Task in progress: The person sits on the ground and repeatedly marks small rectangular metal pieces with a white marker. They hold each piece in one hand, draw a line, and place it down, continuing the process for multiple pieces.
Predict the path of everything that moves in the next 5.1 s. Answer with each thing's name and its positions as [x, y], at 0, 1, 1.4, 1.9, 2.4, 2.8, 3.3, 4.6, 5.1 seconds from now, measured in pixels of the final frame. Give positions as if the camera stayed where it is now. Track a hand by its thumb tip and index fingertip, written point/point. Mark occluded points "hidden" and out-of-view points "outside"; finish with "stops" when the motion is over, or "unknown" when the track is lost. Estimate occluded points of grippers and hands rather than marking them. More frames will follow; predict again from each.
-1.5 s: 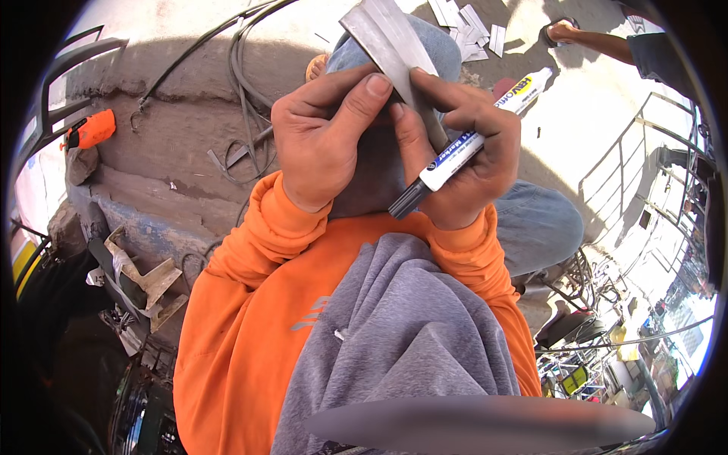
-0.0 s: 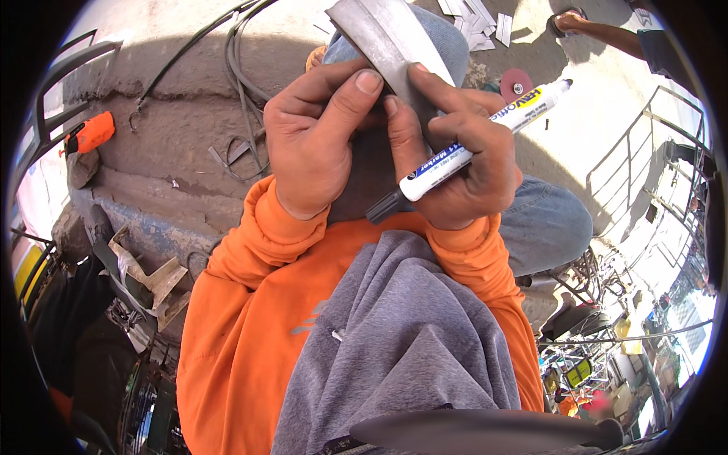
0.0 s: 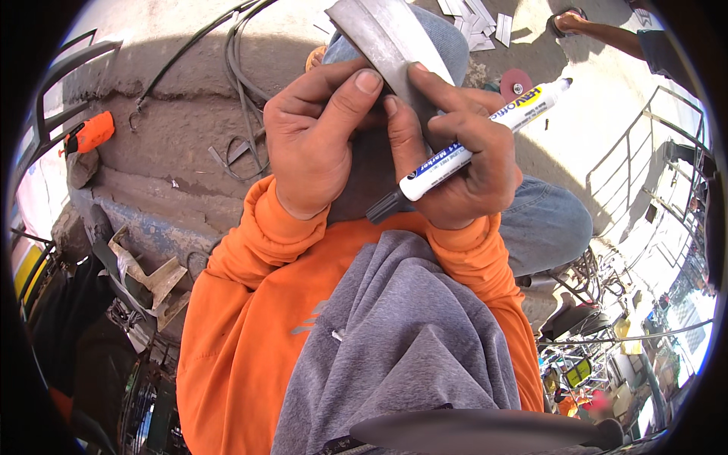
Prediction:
white marker with black cap: [472, 148] [471, 148] [469, 142] [467, 144] [470, 143] [470, 141] [466, 131] [494, 134] [484, 157]
narrow metal strip: [384, 61] [382, 59] [375, 56] [372, 58] [375, 60] [375, 60] [366, 55] [385, 46] [368, 88]
rectangular metal plate: [412, 45] [409, 42] [407, 42] [406, 45] [405, 41] [405, 40] [401, 35] [417, 27] [377, 54]
left hand: [363, 77]/[381, 63] [354, 53]/[375, 41] [348, 61]/[376, 48] [347, 69]/[372, 49] [343, 68]/[370, 51] [340, 65]/[369, 54] [354, 50]/[366, 52] [354, 23]/[369, 26] [335, 89]/[351, 68]
right hand: [394, 101]/[440, 117] [392, 103]/[441, 117] [398, 103]/[427, 112] [395, 106]/[424, 115] [393, 102]/[433, 118] [393, 103]/[434, 117] [389, 106]/[430, 109] [413, 91]/[465, 101] [406, 127]/[454, 138]

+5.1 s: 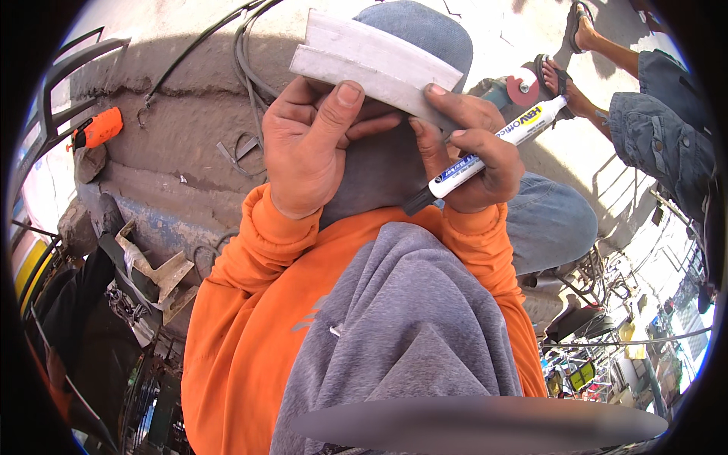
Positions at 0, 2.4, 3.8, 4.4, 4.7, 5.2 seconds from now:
white marker with black cap: [489, 152] hidden [569, 140] [681, 123] [660, 99] [646, 81]
narrow metal strip: [375, 84] [375, 86] [495, 130] [640, 65] [611, 55] [605, 75]
rectangular metal plate: [384, 51] [383, 50] [523, 130] [649, 90] [627, 70] [622, 78]
left hand: [343, 84]/[359, 65] [354, 85]/[360, 71] [498, 113]/[493, 110] [624, 86]/[621, 64] [603, 82]/[600, 59] [611, 81]/[604, 75]

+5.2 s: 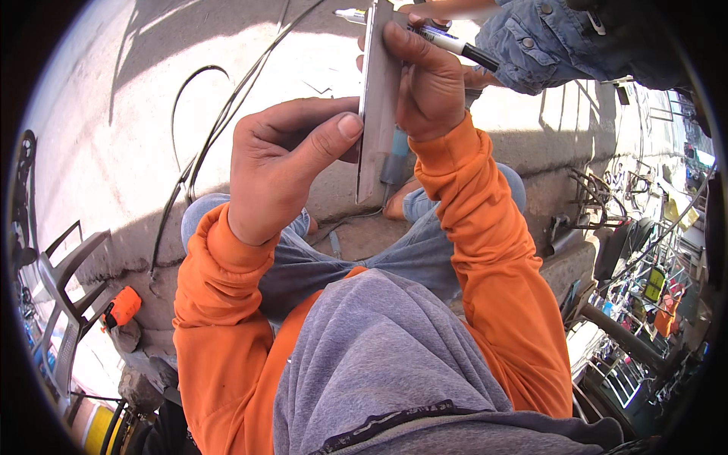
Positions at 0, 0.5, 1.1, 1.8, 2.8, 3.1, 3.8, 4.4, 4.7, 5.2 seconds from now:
white marker with black cap: [432, 36] [445, 43] [438, 45] [430, 61] [436, 109] [434, 114] [436, 152] [453, 131] [446, 131] [418, 150]
narrow metal strip: [371, 102] [368, 104] [352, 112] [338, 135] [317, 122] [317, 121] [248, 87] [342, 125] [354, 127] [320, 87]
rectangular metal plate: [390, 82] [391, 84] [384, 93] [371, 112] [353, 94] [351, 96] [278, 46] [376, 104] [385, 109] [343, 58]
left hand: [354, 123]/[366, 107] [351, 123]/[363, 108] [350, 113]/[352, 109] [342, 129]/[344, 123] [323, 114]/[325, 109] [323, 114]/[325, 112] [241, 69]/[254, 68] [349, 119]/[350, 115] [356, 128]/[358, 124] [323, 85]/[326, 86]
right hand: [392, 34]/[416, 19] [389, 37]/[420, 19] [365, 53]/[407, 25] [342, 85]/[384, 39] [394, 96]/[396, 58] [390, 105]/[391, 69] [406, 155]/[407, 116] [419, 122]/[422, 80] [420, 128]/[421, 94] [403, 156]/[395, 128]

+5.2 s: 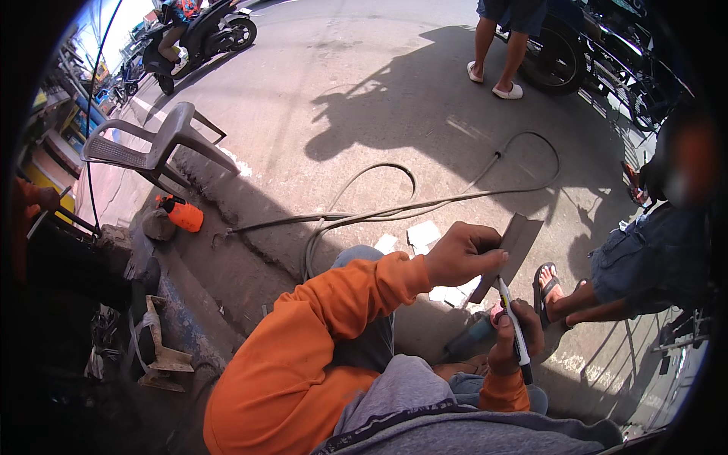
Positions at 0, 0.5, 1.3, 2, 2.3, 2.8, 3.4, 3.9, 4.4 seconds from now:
white marker with black cap: [514, 324] [545, 308] [555, 301] [471, 283] [455, 279] [427, 274] [489, 205] [537, 229] [544, 253]
narrow metal strip: [497, 258] [498, 264] [490, 232] [428, 192] [449, 193] [452, 195] [456, 186] [493, 238] [509, 258]
rectangular metal plate: [518, 253] [519, 259] [523, 284] hidden hidden hidden hidden hidden hidden
rectangular metal plate: hidden hidden hidden hidden hidden hidden [474, 216] [515, 229] [523, 256]
left hand: [501, 259]/[499, 260] [505, 255]/[505, 260] [493, 229]/[498, 230] [430, 176]/[436, 174] [448, 201]/[449, 202] [453, 199]/[453, 199] [461, 180]/[460, 179] [498, 234]/[497, 228] [514, 255]/[514, 243]
right hand: [506, 322]/[511, 305] [542, 297]/[548, 279] [535, 281]/[550, 272] [466, 287]/[468, 293] [421, 273]/[429, 268] [420, 278]/[429, 268] [474, 208]/[490, 200] [524, 223]/[534, 221] [536, 245]/[543, 244]

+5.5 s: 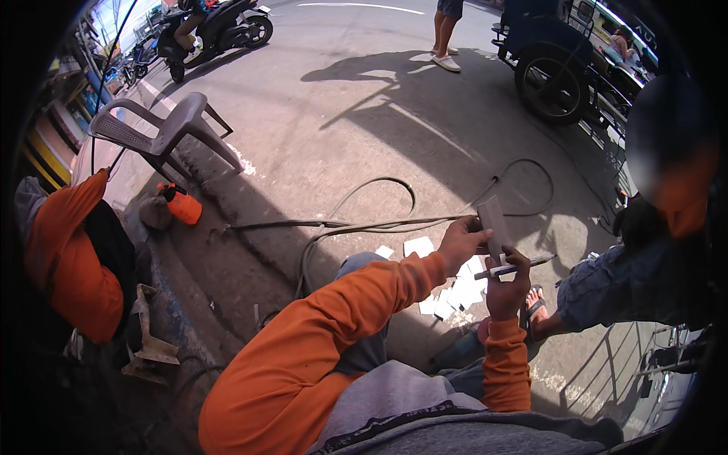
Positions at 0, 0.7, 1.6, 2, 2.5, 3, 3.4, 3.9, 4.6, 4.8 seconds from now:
white marker with black cap: [514, 266] [521, 267] [472, 287] [420, 296] [414, 308] [417, 309] [414, 310] [425, 313] [422, 320] [423, 322]
narrow metal strip: [489, 237] [501, 237] [403, 280] [379, 292] [384, 293] [386, 294] [384, 292] [389, 289] [401, 306] [403, 307]
rectangular metal plate: [496, 225] [512, 229] [418, 269] [393, 280] [394, 280] [395, 280] [394, 280] [402, 278] hidden hidden
left hand: [492, 231]/[491, 226] [507, 239]/[505, 237] [406, 274]/[408, 265] [382, 293]/[383, 287] [389, 294]/[389, 288] [379, 292]/[388, 289] [378, 294]/[387, 290] [378, 293]/[387, 286] [383, 292]/[394, 284] [385, 291]/[394, 285]
right hand: [492, 261]/[507, 258] [502, 255]/[513, 258] [434, 288]/[460, 273] [391, 307]/[398, 295] [387, 308]/[396, 300] [387, 308]/[399, 304] [386, 309]/[397, 306] [391, 309]/[406, 305] [399, 307]/[414, 306] [398, 307]/[414, 305]

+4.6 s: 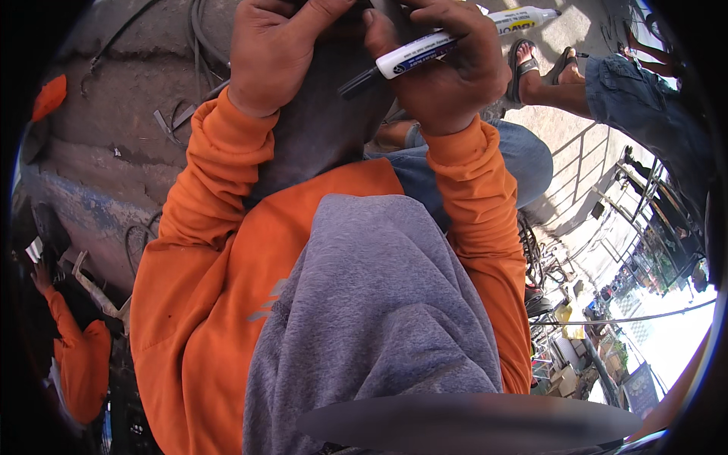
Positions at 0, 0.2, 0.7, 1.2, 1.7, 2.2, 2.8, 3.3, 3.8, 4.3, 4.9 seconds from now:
white marker with black cap: [449, 45] [452, 49] [452, 39] [473, 80] [457, 99] [493, 69] [491, 98] [536, 98] [500, 79] [462, 25] [449, 12]
narrow metal strip: [389, 14] [392, 17] [383, 11] [409, 37] [376, 28] [330, 25] [286, 14] [393, 10] outside outside outside
rectangular metal plate: hidden hidden hidden [432, 20] [408, 13] [369, 16] outside [433, 1] outside outside outside
right hand: [385, 15]/[434, 13] [382, 15]/[432, 10] [375, 21]/[417, 9] [393, 48]/[434, 39] [364, 75]/[426, 55] [468, 53]/[479, 13] [457, 118]/[477, 57] [517, 71]/[550, 55] [434, 50]/[499, 35] [420, 20]/outside [414, 19]/outside

